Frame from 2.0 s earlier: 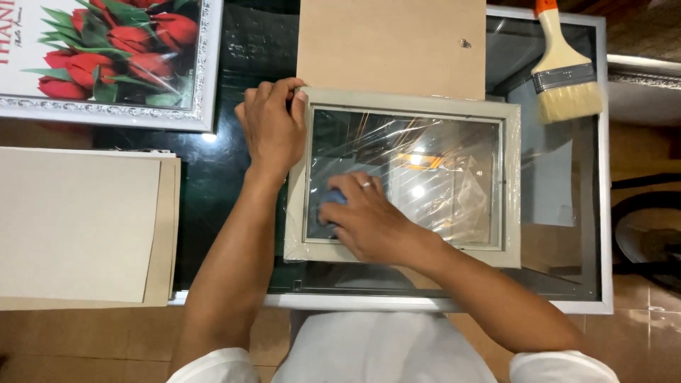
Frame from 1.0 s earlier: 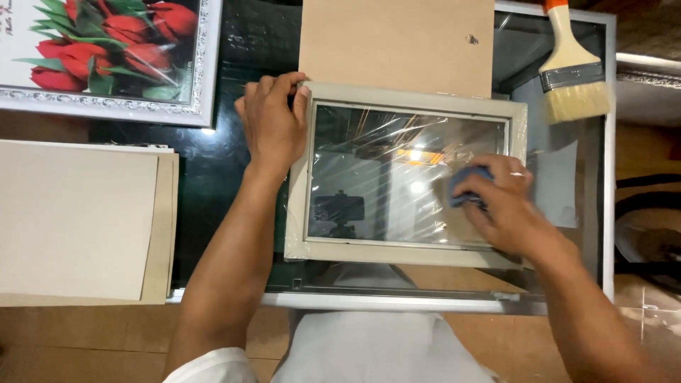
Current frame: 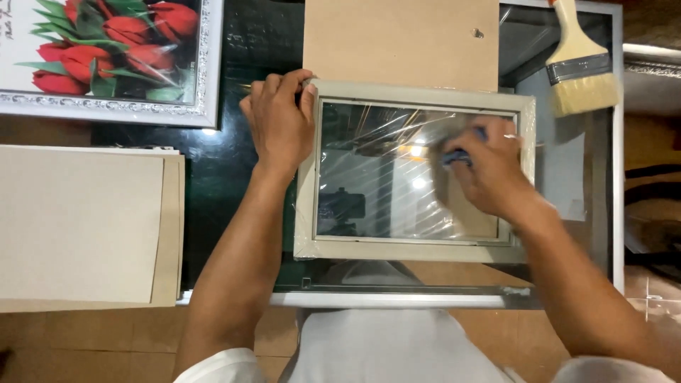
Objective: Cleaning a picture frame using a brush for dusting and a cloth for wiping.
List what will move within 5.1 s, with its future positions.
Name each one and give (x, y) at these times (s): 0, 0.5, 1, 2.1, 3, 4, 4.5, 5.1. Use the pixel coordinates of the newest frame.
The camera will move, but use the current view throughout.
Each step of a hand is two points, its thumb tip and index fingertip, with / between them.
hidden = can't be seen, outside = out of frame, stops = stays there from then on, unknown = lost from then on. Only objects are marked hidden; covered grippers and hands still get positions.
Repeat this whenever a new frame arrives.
blue cleaning cloth: (461, 151) (450, 135) (347, 118) (453, 128) (375, 191) (373, 150) (398, 128) (492, 126)
right hand: (454, 166)/(445, 154) (446, 152)/(439, 144) (347, 128)/(347, 114) (454, 133)/(454, 121) (378, 209)/(369, 202) (370, 171)/(364, 143) (391, 144)/(398, 125) (477, 140)/(487, 135)

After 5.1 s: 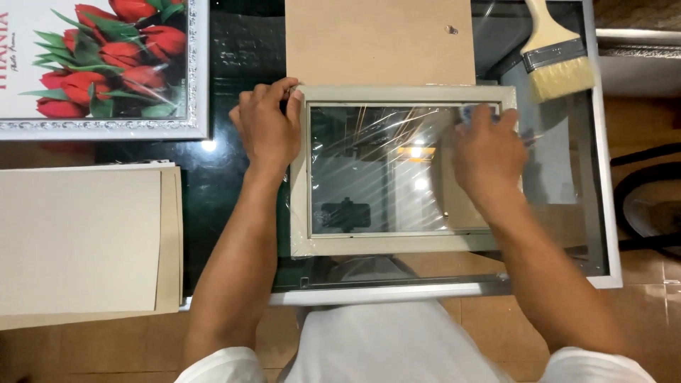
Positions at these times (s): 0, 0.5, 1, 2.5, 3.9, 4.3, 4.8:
blue cleaning cloth: (471, 116) (412, 127) (470, 125) (423, 130) (480, 138) (358, 134) (492, 140)
right hand: (459, 131)/(468, 125) (411, 141)/(416, 126) (465, 141)/(480, 120) (419, 150)/(427, 134) (469, 155)/(480, 134) (358, 155)/(363, 137) (482, 152)/(497, 130)

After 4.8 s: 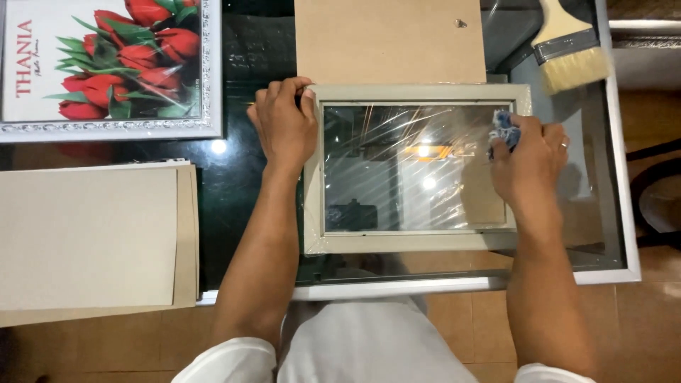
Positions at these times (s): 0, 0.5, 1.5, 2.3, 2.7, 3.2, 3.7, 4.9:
blue cleaning cloth: (504, 131) (388, 130) (343, 151) (351, 172) (496, 162) (330, 107) (349, 193) (507, 208)
right hand: (494, 143)/(509, 121) (382, 157)/(388, 133) (350, 175)/(350, 146) (362, 196)/(358, 165) (484, 177)/(493, 146) (354, 123)/(331, 103) (369, 208)/(340, 191) (531, 230)/(489, 202)

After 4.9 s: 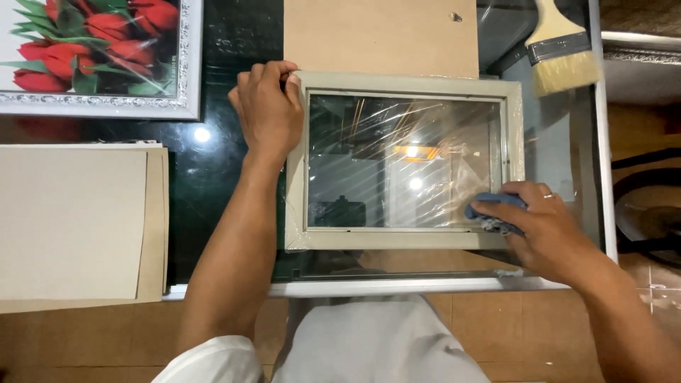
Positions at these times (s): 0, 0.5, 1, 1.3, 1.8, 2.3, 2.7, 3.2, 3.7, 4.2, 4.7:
blue cleaning cloth: (493, 210) (325, 187) (461, 172) (323, 168) (450, 163) (419, 137) (374, 115) (484, 120) (462, 126) (368, 116) (469, 117)
right hand: (516, 232)/(475, 203) (353, 203)/(319, 198) (445, 188)/(460, 153) (320, 193)/(316, 162) (443, 191)/(456, 139) (426, 153)/(420, 121) (385, 142)/(379, 112) (484, 141)/(483, 107) (457, 144)/(469, 109) (368, 140)/(368, 101) (468, 132)/(473, 111)

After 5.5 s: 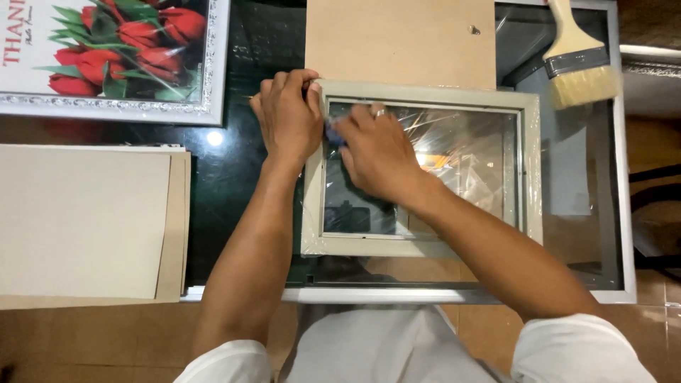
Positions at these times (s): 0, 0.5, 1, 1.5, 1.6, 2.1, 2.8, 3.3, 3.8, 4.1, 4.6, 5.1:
blue cleaning cloth: (335, 132) (491, 179) (385, 127) (390, 136) (350, 126) (338, 214) (475, 122) (418, 209) (387, 210) (373, 213) (459, 204) (359, 198)
right hand: (347, 150)/(337, 127) (483, 196)/(491, 171) (385, 147)/(385, 134) (395, 144)/(399, 129) (358, 138)/(355, 121) (347, 224)/(343, 211) (478, 126)/(478, 113) (426, 219)/(422, 200) (398, 222)/(380, 216) (394, 223)/(367, 223) (457, 218)/(441, 217) (383, 205)/(356, 210)

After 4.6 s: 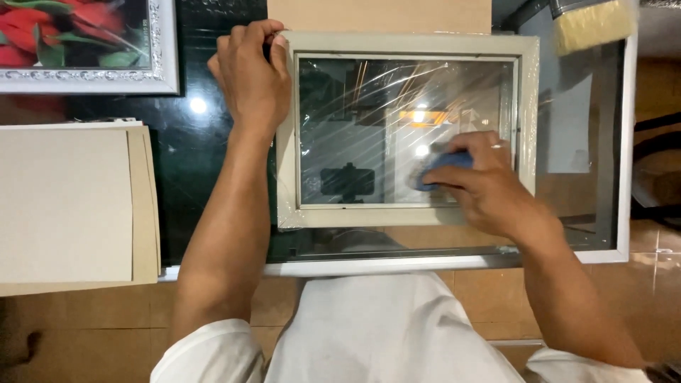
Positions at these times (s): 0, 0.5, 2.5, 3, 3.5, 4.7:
blue cleaning cloth: (444, 169) (335, 168) (474, 145) (322, 129) (416, 92) (306, 109)
right hand: (442, 184)/(425, 184) (362, 174)/(333, 181) (480, 159)/(466, 159) (337, 137)/(321, 137) (416, 95)/(420, 78) (323, 116)/(318, 105)

